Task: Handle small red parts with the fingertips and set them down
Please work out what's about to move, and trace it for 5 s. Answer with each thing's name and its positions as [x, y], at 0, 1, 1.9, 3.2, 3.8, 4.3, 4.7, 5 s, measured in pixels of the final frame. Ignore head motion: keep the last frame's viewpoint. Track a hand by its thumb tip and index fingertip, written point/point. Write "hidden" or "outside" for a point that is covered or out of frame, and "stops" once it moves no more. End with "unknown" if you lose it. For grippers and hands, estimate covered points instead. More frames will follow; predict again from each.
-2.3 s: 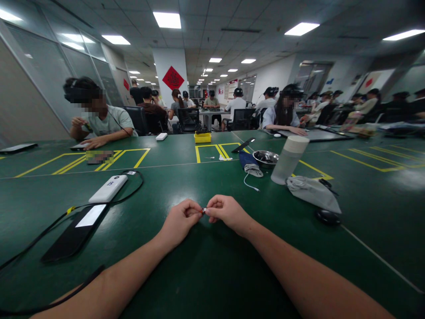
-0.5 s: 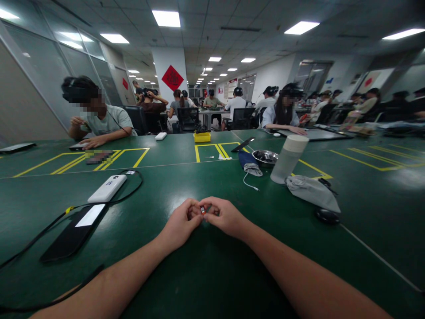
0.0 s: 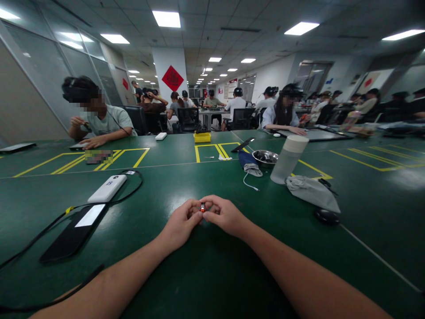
small red and silver part: [203, 209] [268, 179] hidden hidden hidden hidden hidden hidden
left hand: [204, 213]/[204, 210] [204, 219]/[207, 218] [205, 221]/[208, 221] [204, 222]/[207, 222] [194, 217]/[198, 211] [95, 220]/[76, 214] [95, 217]/[76, 207] [54, 217]/[54, 225]
right hand: [205, 216]/[200, 204] [269, 175]/[267, 174] unknown

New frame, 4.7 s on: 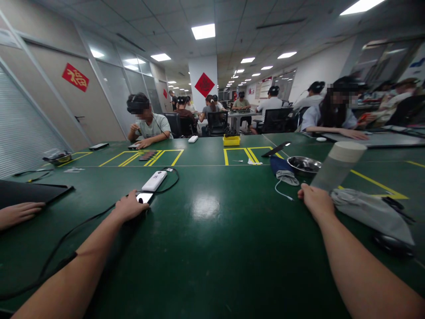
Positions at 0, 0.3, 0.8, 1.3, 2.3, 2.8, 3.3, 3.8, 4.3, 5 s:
small red and silver part: hidden hidden hidden hidden [298, 195] [279, 202] [257, 210] [231, 220] stops
left hand: [147, 201]/[136, 193] [126, 197]/[125, 203] [132, 205]/[135, 201] [122, 206]/[129, 200] [128, 214]/[138, 211] [216, 234]/[226, 227] [241, 238]/[247, 235] [225, 225]/[229, 223] [228, 228]/[226, 226] [225, 221]/[228, 222]
right hand: [303, 186]/[299, 195] [302, 186]/[299, 195] [302, 187]/[299, 195] [302, 187]/[299, 195] [302, 187]/[299, 194] [302, 186]/[299, 195] [302, 204]/[303, 205] [237, 231]/[235, 225] [232, 231]/[232, 225] [235, 223]/[227, 215]

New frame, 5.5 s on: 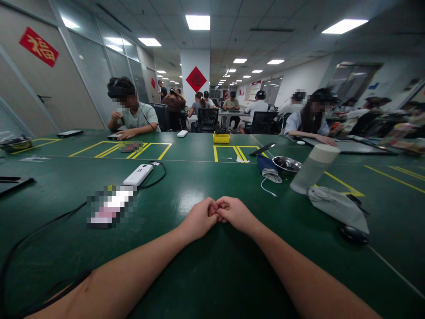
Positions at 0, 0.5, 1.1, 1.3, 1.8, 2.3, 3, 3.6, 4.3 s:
left hand: [216, 216]/[218, 214] [212, 213]/[217, 213] [214, 211]/[219, 210] [213, 210]/[217, 209] stops
right hand: [218, 213]/[215, 210] [219, 210]/[216, 209] [220, 210]/[218, 205] [221, 207]/[220, 202] [221, 206]/[219, 203] [219, 209]/[218, 204] [218, 209]/[217, 206] [220, 209]/[219, 205] [221, 209]/[220, 202]

